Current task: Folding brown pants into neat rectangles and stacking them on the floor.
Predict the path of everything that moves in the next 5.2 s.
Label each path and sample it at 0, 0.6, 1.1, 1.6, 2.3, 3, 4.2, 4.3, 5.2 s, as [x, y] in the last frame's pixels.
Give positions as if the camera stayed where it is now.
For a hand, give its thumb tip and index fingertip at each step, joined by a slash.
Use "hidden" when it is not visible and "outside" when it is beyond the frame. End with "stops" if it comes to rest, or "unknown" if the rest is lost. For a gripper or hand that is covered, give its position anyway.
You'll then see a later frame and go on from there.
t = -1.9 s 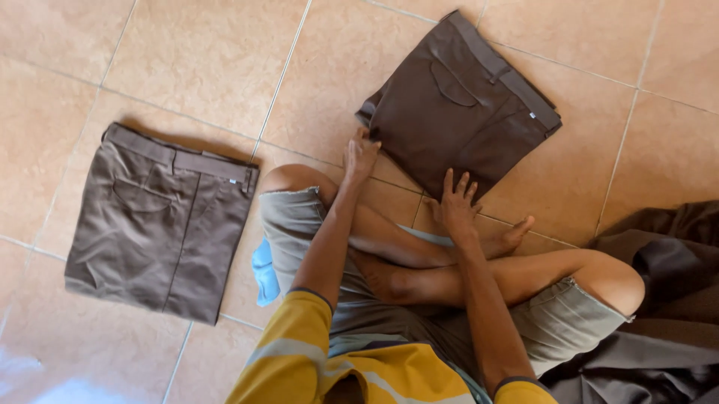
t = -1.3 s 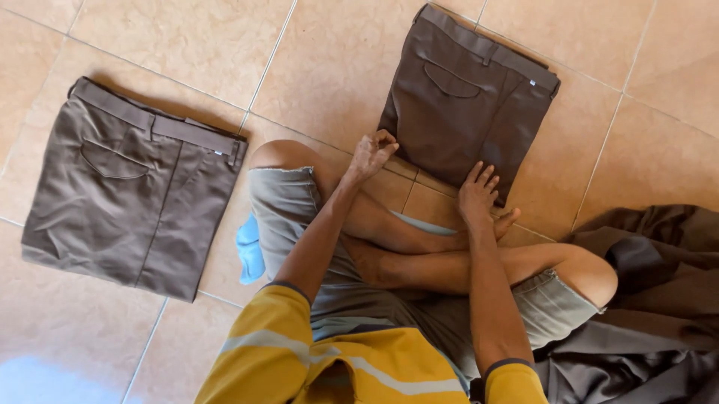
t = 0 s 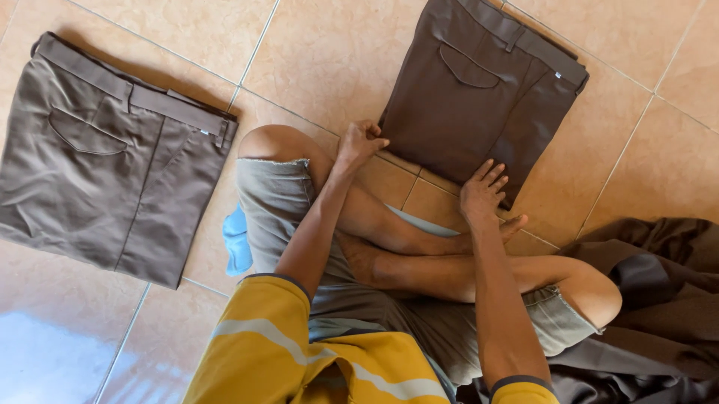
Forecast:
folded dark brown pants: [481, 94] [481, 97] [482, 97] [481, 99] [482, 96] [468, 103] [446, 106] [443, 104] [438, 96]
left hand: [386, 141]/[383, 132] [382, 131]/[374, 130] [387, 141]/[384, 131] [389, 149]/[385, 121] [371, 140]/[371, 134] [350, 118]/[347, 115] [385, 146]/[362, 132] [375, 141]/[358, 123] [380, 124]/[361, 98]
right hand: [476, 193]/[492, 163] [477, 192]/[491, 162] [478, 193]/[493, 160] [478, 194]/[492, 162] [478, 197]/[494, 162] [484, 180]/[501, 184] [461, 179]/[448, 200] [482, 169]/[473, 181] [478, 166]/[485, 164]

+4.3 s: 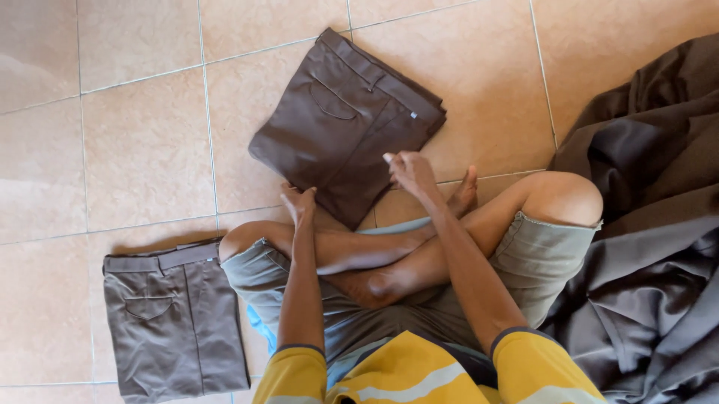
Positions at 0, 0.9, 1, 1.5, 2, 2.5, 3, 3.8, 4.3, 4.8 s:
folded dark brown pants: [347, 127] [327, 128] [323, 129] [331, 133] [333, 136] [327, 133] [331, 119] [327, 125] [341, 130] [334, 128]
left hand: [313, 188]/[293, 183] [304, 175]/[278, 166] [306, 174]/[280, 167] [314, 173]/[283, 161] [320, 176]/[287, 161] [318, 136]/[295, 116] [296, 102]/[269, 82] [308, 136]/[273, 122] [325, 179]/[297, 154] [317, 179]/[289, 157]
right hand: [393, 159]/[396, 172] [393, 157]/[406, 150] [393, 154]/[406, 147] [407, 161]/[430, 144] [358, 169]/[370, 137] [353, 165]/[368, 134] [346, 158]/[360, 128] [353, 155]/[366, 126] [403, 143]/[424, 133] [402, 141]/[425, 127]

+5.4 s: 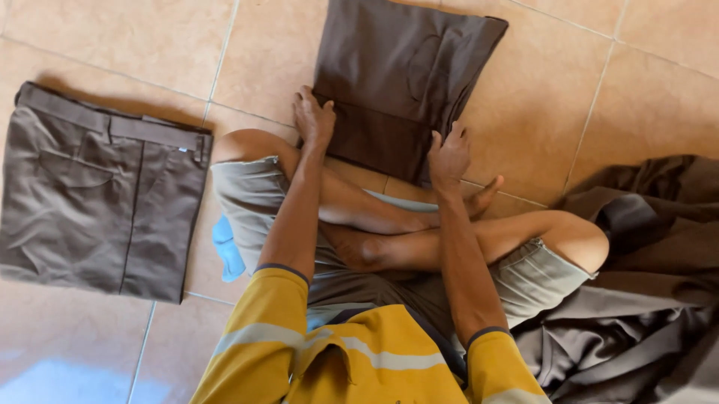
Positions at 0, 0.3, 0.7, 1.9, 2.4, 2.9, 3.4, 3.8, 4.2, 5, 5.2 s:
folded dark brown pants: [399, 90] [401, 89] [402, 86] [399, 85] [400, 85] [401, 85] [402, 87] [404, 90] [408, 91] [362, 127] [297, 124]
left hand: [331, 104]/[308, 89] [332, 104]/[311, 92] [330, 101]/[310, 90] [327, 96]/[309, 91] [328, 96]/[309, 90] [328, 97]/[309, 91] [329, 96]/[311, 92] [331, 95]/[311, 91] [337, 95]/[310, 89] [282, 136]/[281, 135] [197, 157]/[198, 146]
right hand: [435, 132]/[458, 123] [451, 128]/[473, 132] [453, 125]/[472, 130] [448, 118]/[471, 131] [459, 121]/[471, 132] [453, 118]/[471, 130] [458, 119]/[472, 131] [460, 118]/[478, 130] [457, 120]/[485, 127] [443, 106]/[450, 106] [387, 88]/[392, 86]

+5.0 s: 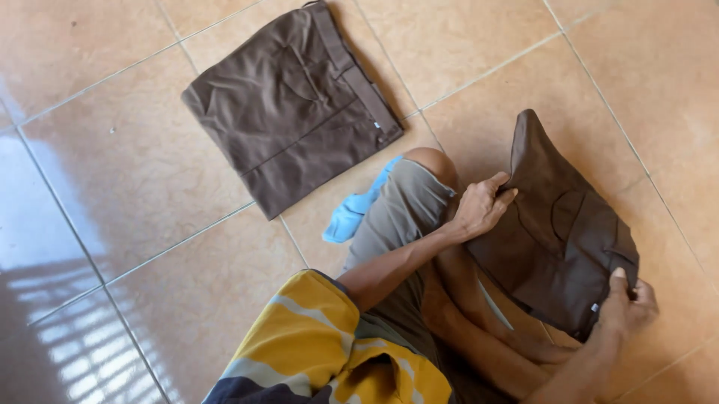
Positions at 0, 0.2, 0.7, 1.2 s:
folded dark brown pants: [550, 232] [523, 194] [353, 106] [290, 114]
left hand: [509, 193]/[505, 190] [460, 161]/[463, 154] [279, 114]/[277, 101] [257, 162]/[232, 162]
right hand: [621, 274]/[625, 279] [604, 226]/[608, 228] [432, 81]/[440, 78] [357, 98]/[361, 79]

